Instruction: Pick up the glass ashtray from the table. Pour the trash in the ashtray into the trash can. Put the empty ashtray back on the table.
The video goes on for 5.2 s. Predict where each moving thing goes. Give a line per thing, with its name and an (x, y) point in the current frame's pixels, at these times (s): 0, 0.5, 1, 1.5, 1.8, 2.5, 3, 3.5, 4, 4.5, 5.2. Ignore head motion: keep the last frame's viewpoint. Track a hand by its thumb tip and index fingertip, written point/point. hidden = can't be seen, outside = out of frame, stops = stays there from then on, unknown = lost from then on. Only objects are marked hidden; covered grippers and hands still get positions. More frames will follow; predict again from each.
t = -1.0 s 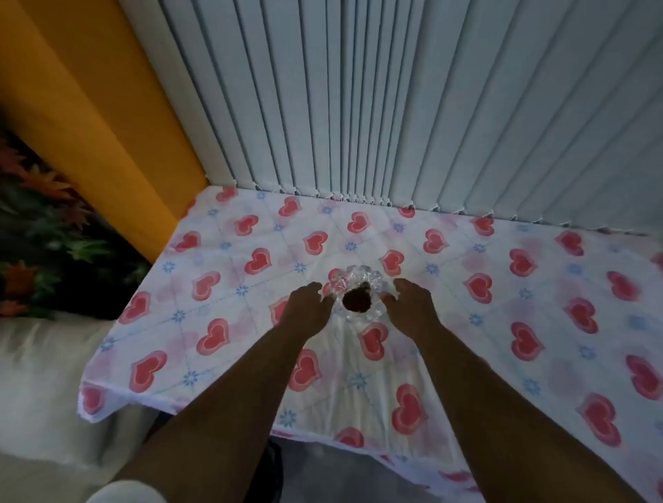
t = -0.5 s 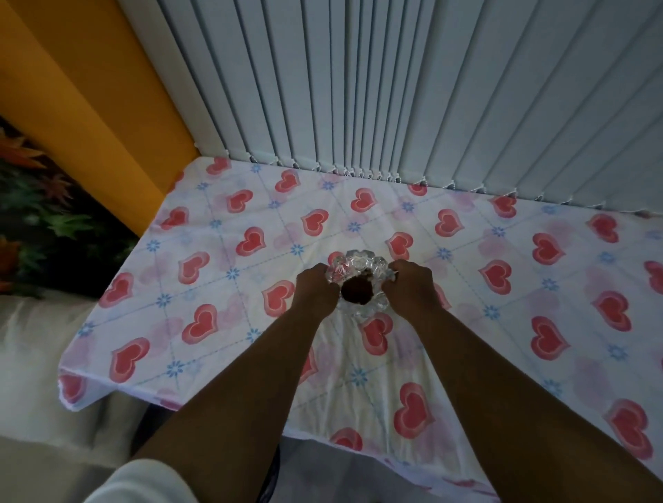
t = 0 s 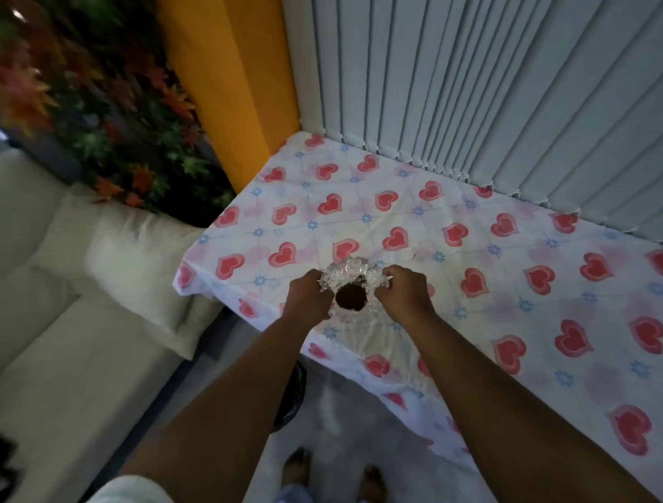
glass ashtray: (353, 288) (238, 383) (246, 401) (262, 393) (259, 396) (251, 405) (255, 390) (259, 393) (256, 393) (252, 394) (309, 345)
left hand: (325, 291)/(325, 281) (216, 393)/(213, 383) (228, 414)/(223, 400) (249, 399)/(245, 390) (236, 393)/(228, 385) (235, 401)/(219, 392) (235, 401)/(220, 391) (266, 416)/(239, 384) (266, 412)/(237, 383) (263, 416)/(232, 384) (317, 383)/(281, 315)
right hand: (378, 289)/(383, 275) (265, 371)/(268, 362) (262, 393)/(262, 380) (271, 370)/(256, 389) (259, 380)/(252, 389) (258, 420)/(242, 397) (250, 403)/(255, 383) (267, 373)/(255, 387) (266, 416)/(260, 369) (260, 417)/(259, 368) (309, 386)/(331, 309)

